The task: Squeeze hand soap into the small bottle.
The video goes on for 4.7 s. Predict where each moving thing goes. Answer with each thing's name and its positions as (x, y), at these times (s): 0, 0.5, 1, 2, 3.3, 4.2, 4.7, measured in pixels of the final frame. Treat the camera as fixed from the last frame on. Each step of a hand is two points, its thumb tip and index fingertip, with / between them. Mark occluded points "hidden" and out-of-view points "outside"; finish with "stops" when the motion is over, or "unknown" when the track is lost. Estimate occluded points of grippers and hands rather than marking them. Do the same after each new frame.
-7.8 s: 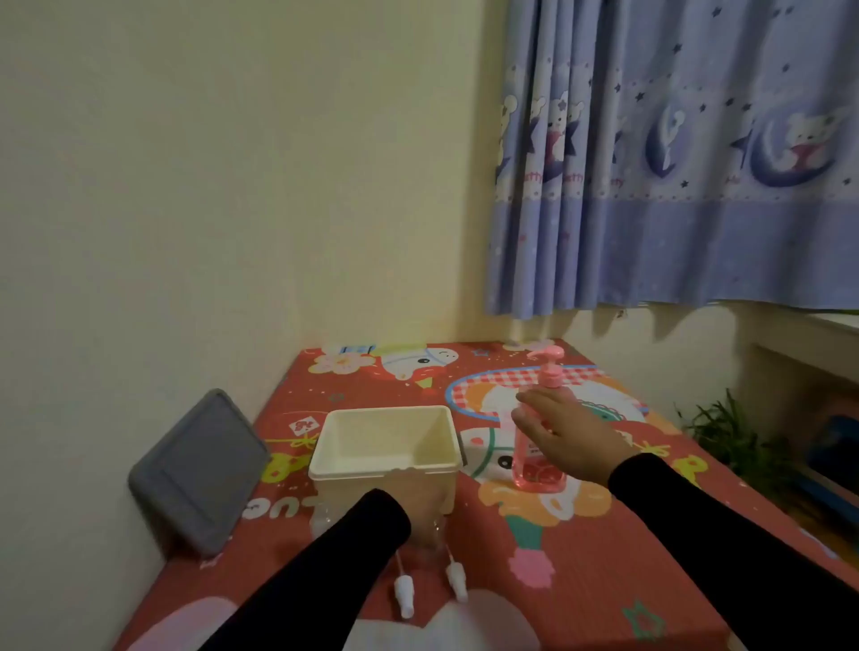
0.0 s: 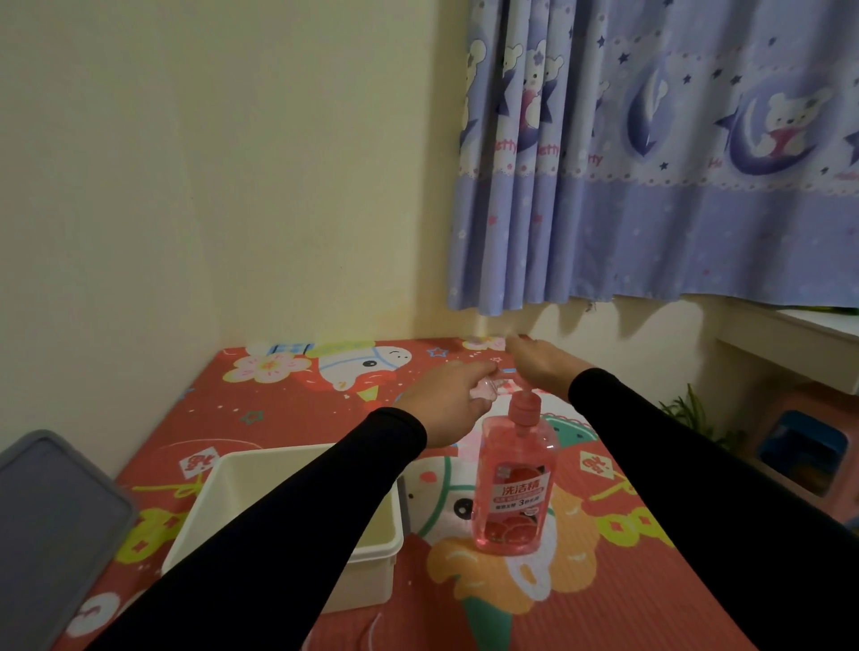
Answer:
left hand: (488, 392)/(494, 357) (493, 395)/(500, 367) (495, 399)/(500, 370) (495, 398)/(500, 376) (497, 397)/(499, 372) stops
right hand: (519, 347)/(517, 352) (510, 345)/(505, 358) (495, 336)/(487, 354) (493, 337)/(486, 349) (493, 335)/(475, 351) (496, 322)/(480, 343) (497, 320)/(477, 341)

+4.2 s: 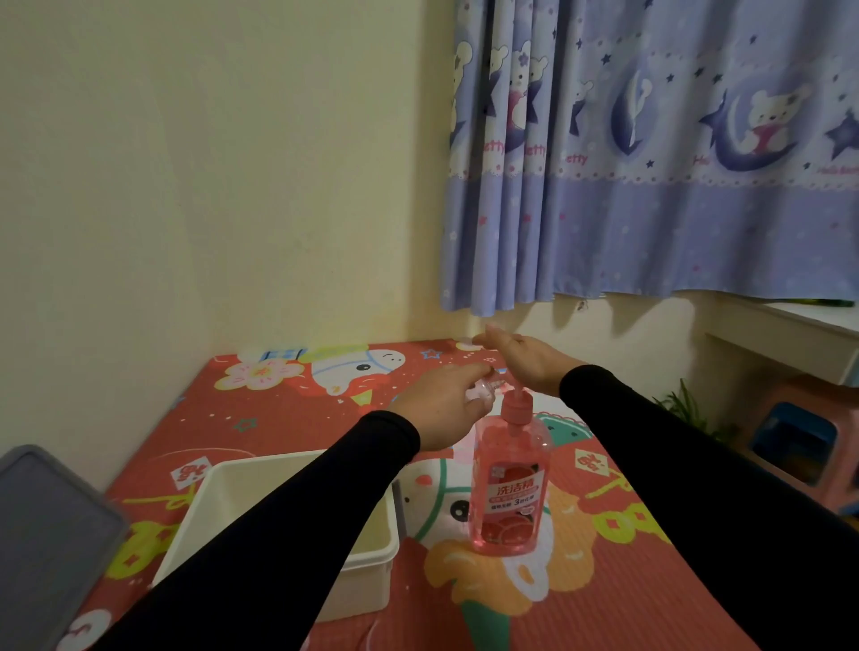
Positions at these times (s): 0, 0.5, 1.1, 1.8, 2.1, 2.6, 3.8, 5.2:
small clear plastic bottle: (478, 395) (479, 393) (477, 399) (476, 401) (478, 398) (477, 397) (478, 403) (458, 408)
left hand: (489, 391)/(490, 366) (491, 391)/(492, 368) (490, 397)/(493, 379) (490, 402)/(492, 379) (491, 394)/(491, 367) (492, 396)/(491, 377) (491, 402)/(491, 376) (479, 411)/(478, 388)
right hand: (487, 323)/(472, 345) (487, 321)/(468, 342) (486, 335)/(474, 346) (485, 343)/(473, 347) (485, 329)/(472, 341) (484, 332)/(470, 346) (485, 339)/(468, 355) (500, 309)/(485, 324)

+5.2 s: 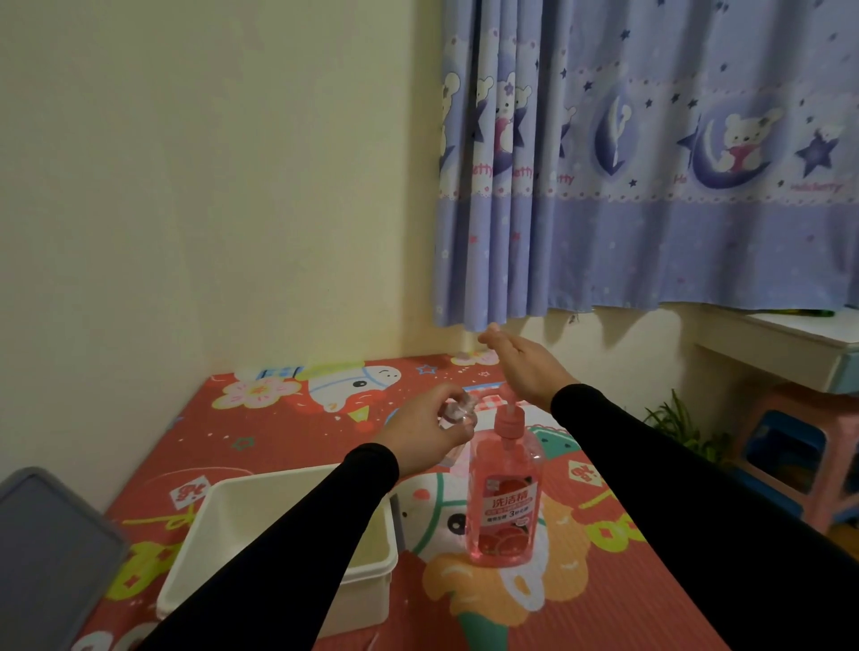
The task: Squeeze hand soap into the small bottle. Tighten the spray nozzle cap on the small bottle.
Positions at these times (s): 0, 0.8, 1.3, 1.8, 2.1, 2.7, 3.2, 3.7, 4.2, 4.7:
small clear plastic bottle: (452, 421) (419, 466) (354, 545) (332, 601) (343, 599) (366, 591) (381, 587) (389, 591) (405, 585) (402, 587)
white spray nozzle cap with tube: hidden outside outside outside (410, 619) (457, 459) (421, 490) (414, 516) (428, 499) (426, 498)
left hand: (473, 424)/(472, 402) (439, 452)/(430, 429) (384, 535)/(372, 500) (362, 577)/(349, 544) (370, 585)/(359, 549) (396, 597)/(375, 544) (410, 591)/(393, 546) (417, 584)/(405, 545) (432, 575)/(422, 534) (433, 570)/(417, 532)
right hand: (491, 325)/(477, 340) (503, 366)/(494, 348) (413, 630)/(396, 593) outside (405, 624)/(386, 598) (453, 456)/(432, 450) (417, 493)/(395, 487) (412, 520)/(407, 545) (401, 507)/(409, 507) (398, 507)/(415, 506)

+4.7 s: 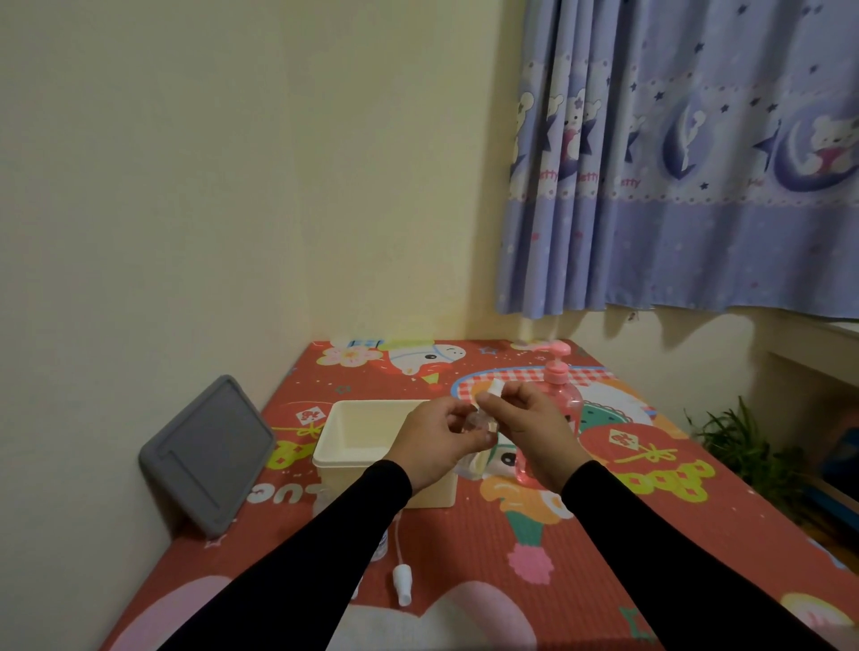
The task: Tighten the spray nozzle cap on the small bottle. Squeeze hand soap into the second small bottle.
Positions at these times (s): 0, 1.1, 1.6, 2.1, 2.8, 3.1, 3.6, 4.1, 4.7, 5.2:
small clear plastic bottle: (474, 446) (468, 446) (465, 444) (464, 446) (470, 443) (469, 441) (470, 442) (468, 447) (460, 508) (461, 524)
white spray nozzle cap with tube: (493, 393) (486, 397) (485, 395) (487, 398) (489, 396) (489, 394) (487, 394) (478, 402) (459, 473) (461, 492)
left hand: (494, 435)/(484, 418) (487, 439)/(477, 418) (488, 438)/(474, 418) (489, 439)/(476, 420) (493, 439)/(477, 420) (490, 433)/(475, 422) (483, 432)/(483, 426) (482, 434)/(471, 428) (466, 493)/(463, 495) (468, 518)/(465, 511)
right hand: (475, 396)/(484, 402) (479, 396)/(475, 413) (474, 399)/(486, 406) (467, 399)/(488, 412) (470, 399)/(468, 397) (474, 397)/(477, 408) (476, 398)/(477, 405) (468, 406)/(472, 414) (487, 464)/(490, 438) (497, 503)/(500, 458)

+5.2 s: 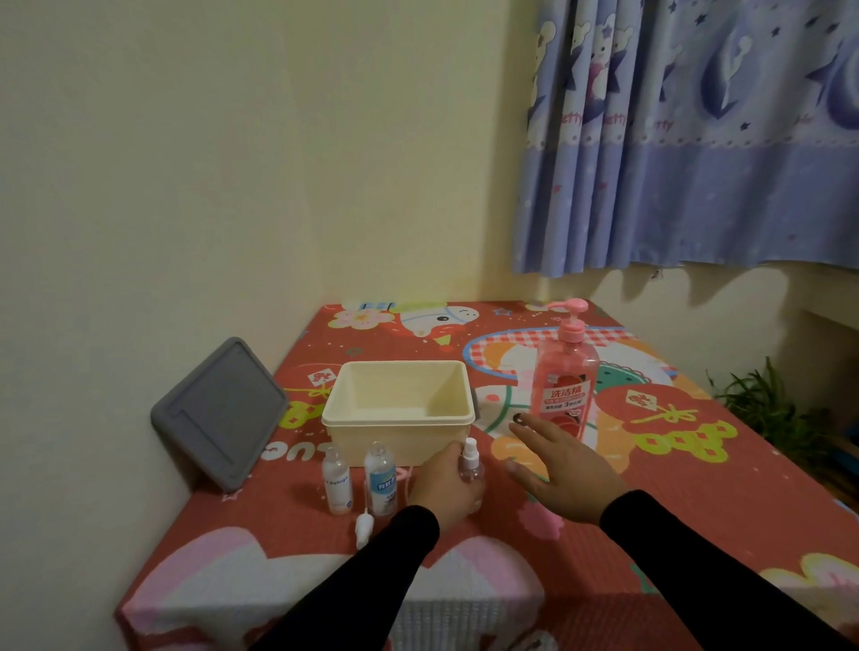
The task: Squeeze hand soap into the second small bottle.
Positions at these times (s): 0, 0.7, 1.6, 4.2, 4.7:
small clear bottle with blue label: (381, 481) (377, 494) (455, 348) (534, 284) (534, 284)
left hand: (477, 476)/(474, 469) (399, 458)/(376, 425) (457, 364)/(450, 348) (542, 325)/(546, 301) (543, 326)/(546, 304)
right hand: (506, 461)/(511, 417) (495, 455)/(501, 410) (532, 337)/(535, 309) (546, 290)/(544, 302) (546, 290)/(540, 303)

